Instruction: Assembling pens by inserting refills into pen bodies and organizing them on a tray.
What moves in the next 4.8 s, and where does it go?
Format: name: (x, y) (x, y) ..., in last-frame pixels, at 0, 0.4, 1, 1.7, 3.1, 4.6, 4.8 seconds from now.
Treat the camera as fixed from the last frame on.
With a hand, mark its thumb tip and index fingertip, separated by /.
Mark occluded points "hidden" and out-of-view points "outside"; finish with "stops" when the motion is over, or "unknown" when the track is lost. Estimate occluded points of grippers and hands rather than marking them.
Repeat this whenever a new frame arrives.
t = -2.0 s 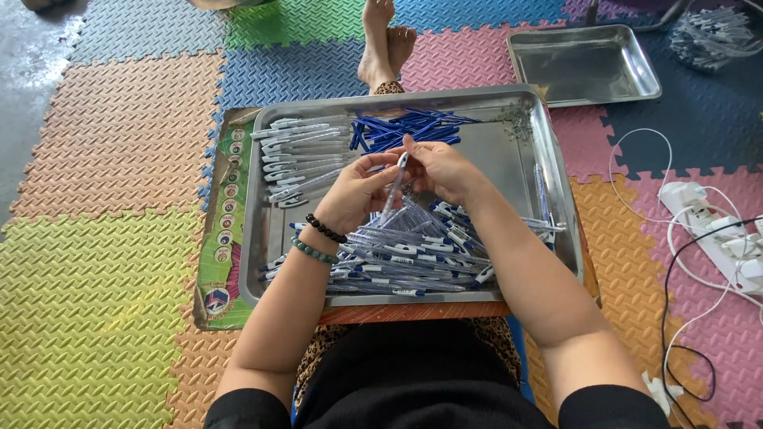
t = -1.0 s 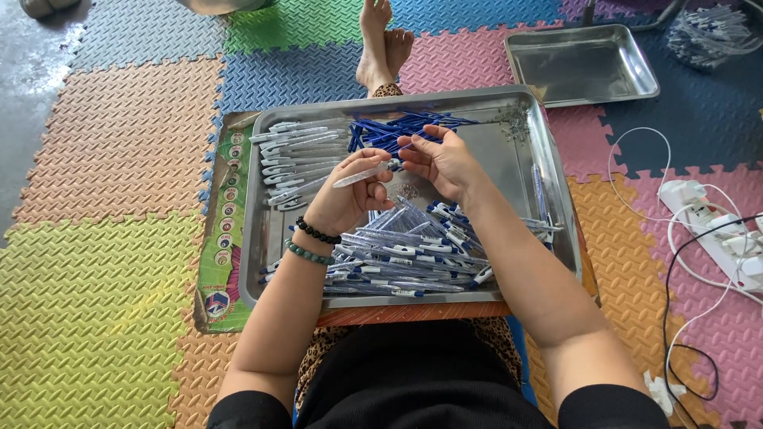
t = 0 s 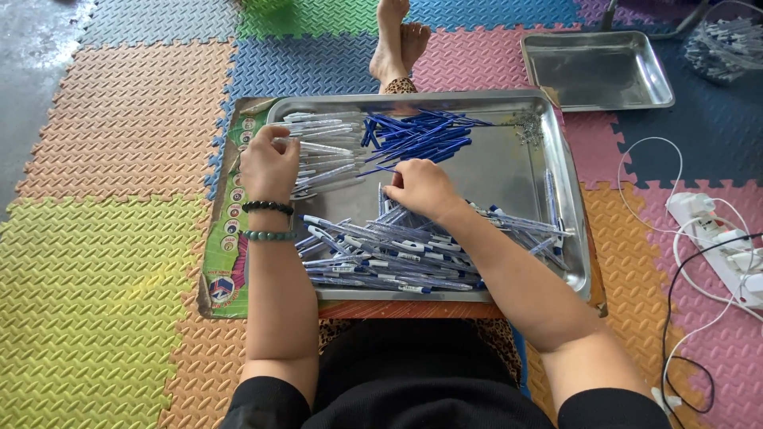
clear pen with white clip: hidden hidden hidden hidden (403, 157) (409, 171) (416, 181)
thin blue ink refill: hidden hidden hidden (504, 99) (447, 147) (443, 140) hidden
left hand: (296, 144)/(288, 137) (328, 175)/(318, 158) (329, 182)/(334, 156) (441, 204)/(447, 201) (407, 159)/(401, 125) (411, 168)/(407, 141) (421, 179)/(421, 150)
right hand: (390, 191)/(398, 191) (392, 187)/(398, 191) (408, 157)/(412, 160) (500, 86)/(479, 109) (407, 154)/(417, 148) (431, 127)/(429, 123) (423, 132)/(424, 144)

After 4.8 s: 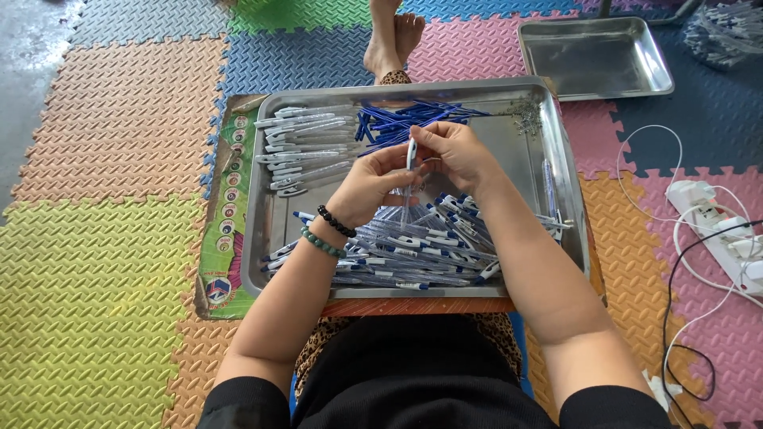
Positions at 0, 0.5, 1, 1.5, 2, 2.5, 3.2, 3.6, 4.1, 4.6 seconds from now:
clear pen with white clip: (408, 176) (410, 193) (403, 196) (392, 166) (320, 130) hidden hidden hidden hidden hidden
clear pen with white clip: hidden hidden hidden hidden hidden hidden hidden (403, 166) (389, 153) (391, 153)
thin blue ink refill: hidden (428, 154) (414, 147) (419, 153) (485, 108) (547, 82) (491, 91) (483, 89) (443, 130) (436, 140)
left hand: (413, 175)/(413, 145) (412, 194)/(420, 161) (406, 181)/(412, 146) (395, 154)/(407, 156) (296, 119)/(289, 112) (296, 136)/(285, 124) (428, 241)/(431, 228) (407, 165)/(412, 153) (392, 157)/(392, 130) (397, 160)/(392, 127)
right hand: (413, 126)/(416, 138) (477, 92)/(468, 102) (415, 131)/(410, 144) (423, 134)/(418, 147) (504, 84)/(493, 92) (559, 74)/(547, 75) (474, 92)/(478, 85) (466, 90)/(465, 94) (407, 134)/(418, 131) (399, 149)/(410, 144)

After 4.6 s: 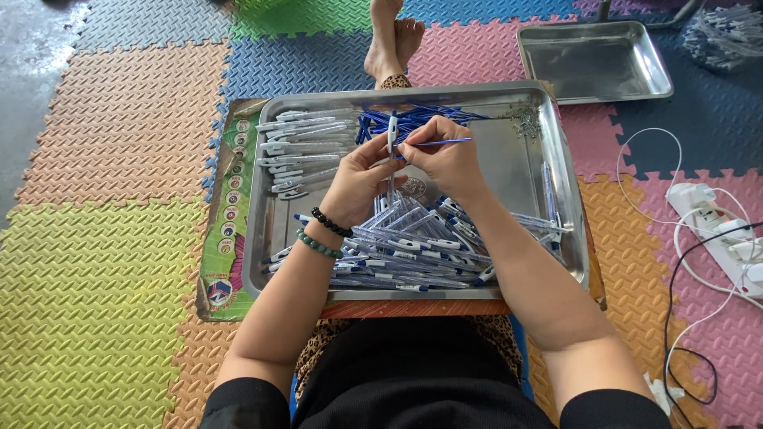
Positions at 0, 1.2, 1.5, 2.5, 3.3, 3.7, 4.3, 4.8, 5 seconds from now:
clear pen with white clip: (392, 155) (406, 171) (409, 179) (400, 174) (369, 156) (372, 159) (359, 162) hidden hidden
thin blue ink refill: (436, 142) (452, 133) (457, 132) hidden hidden hidden (459, 116) (536, 87) (550, 84)
left hand: (398, 162)/(393, 129) (412, 173)/(411, 144) (414, 180)/(418, 153) (401, 163)/(402, 135) (367, 141)/(377, 144) (371, 145)/(378, 146) (360, 134)/(369, 138) (313, 142)/(301, 139) (283, 135)/(273, 133)
right hand: (400, 151)/(411, 147) (417, 127)/(422, 132) (423, 123)/(427, 132) (429, 121)/(409, 141) (430, 124)/(427, 125) (419, 129)/(404, 133) (459, 107)/(437, 116) (520, 86)/(506, 98) (531, 83)/(513, 94)

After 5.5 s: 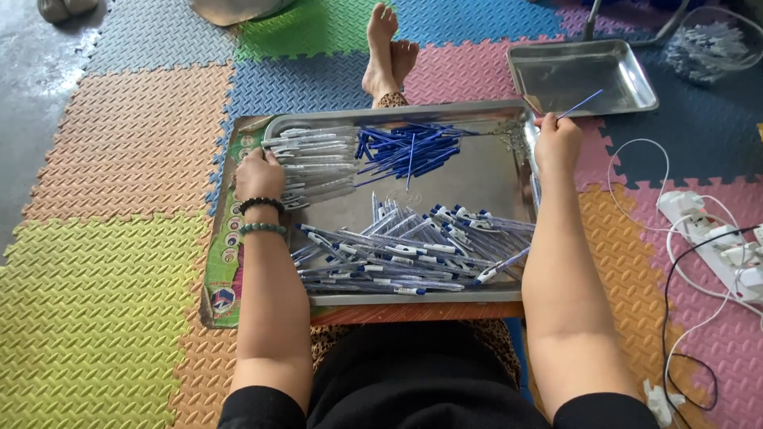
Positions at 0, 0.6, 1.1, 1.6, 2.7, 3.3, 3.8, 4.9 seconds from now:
clear pen with white clip: hidden hidden hidden hidden (397, 175) (398, 178) (407, 195) (400, 205)
thin blue ink refill: (570, 111) (573, 106) (469, 125) (461, 127) (430, 168) (426, 168) (451, 152) (451, 145)
left hand: (269, 154)/(266, 152) (275, 159)/(257, 145) (400, 219)/(389, 211) (437, 258)/(441, 249) (403, 173)/(393, 147) (403, 174)/(390, 151) (415, 193)/(411, 168) (403, 187)/(403, 154)
right hand: (548, 114)/(533, 123) (551, 113)/(543, 120) (444, 132)/(436, 137) (436, 136)/(435, 132) (400, 172)/(409, 167) (400, 171)/(410, 169) (418, 145)/(421, 158) (431, 136)/(425, 142)

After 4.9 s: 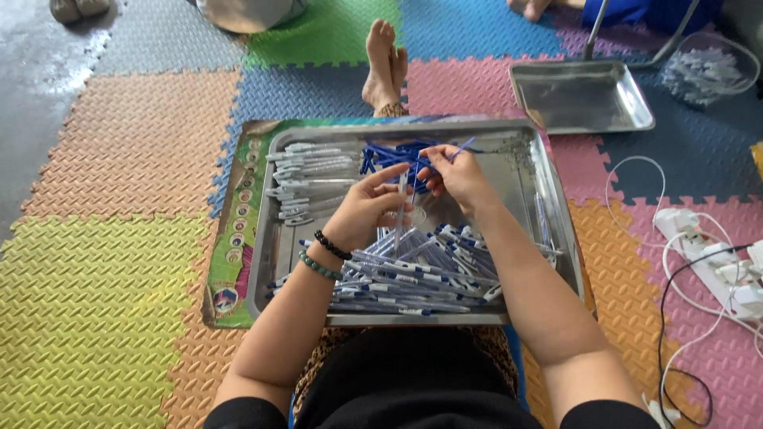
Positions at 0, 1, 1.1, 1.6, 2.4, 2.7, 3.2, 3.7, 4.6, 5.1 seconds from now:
clear pen with white clip: (399, 214) (395, 206) (389, 199) (369, 187) (357, 181) hidden hidden hidden hidden hidden
thin blue ink refill: (451, 156) (440, 178) (439, 177) (434, 170) (427, 160) (531, 125) (550, 120) (571, 109) (471, 135) (463, 128)
left hand: (404, 197)/(404, 164) (398, 181)/(404, 171) (395, 175)/(403, 169) (376, 165)/(391, 162) (359, 156)/(370, 155) (299, 147)/(284, 136) (286, 164)/(271, 143) (273, 153)/(259, 137) (419, 258)/(418, 249) (408, 250)/(415, 240)
right hand: (431, 147)/(425, 152) (408, 164)/(404, 178) (409, 164)/(404, 176) (421, 156)/(403, 159) (448, 140)/(436, 147) (536, 118)/(531, 115) (552, 115)/(546, 119) (569, 106)/(563, 109) (452, 138)/(455, 135) (442, 142)/(445, 138)

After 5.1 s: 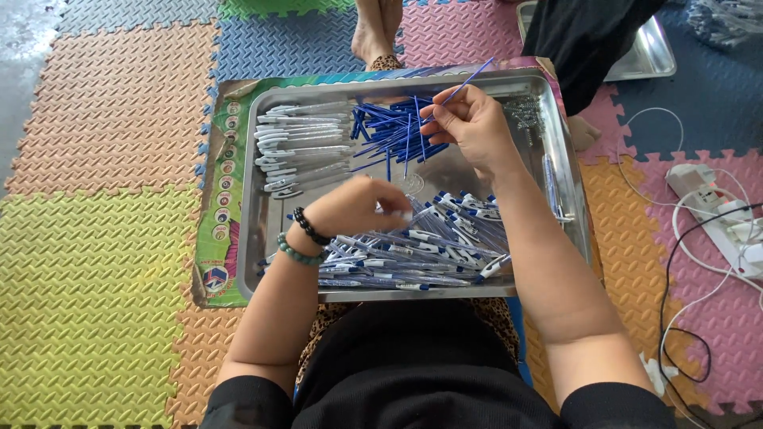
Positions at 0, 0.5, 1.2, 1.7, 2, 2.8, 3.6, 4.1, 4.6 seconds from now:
clear pen with white clip: (393, 212) (370, 159) (379, 161) (377, 163) (376, 165) (387, 195) (384, 205) (386, 200) (378, 211)
thin blue ink refill: (459, 88) (430, 124) (416, 144) (408, 154) (400, 173) (442, 141) (489, 109) hidden hidden
left hand: (403, 225)/(410, 215) (360, 133)/(364, 121) (363, 135)/(370, 122) (366, 137)/(369, 125) (366, 136)/(369, 129) (396, 163)/(383, 131) (396, 172)/(399, 152) (388, 158)/(389, 142) (395, 165)/(393, 158)
right hand: (437, 106)/(440, 101) (392, 140)/(404, 133) (378, 157)/(388, 151) (375, 160)/(385, 155) (376, 166)/(379, 168) (398, 139)/(404, 151) (449, 94)/(452, 113) (404, 122)/(421, 97) (397, 137)/(389, 149)

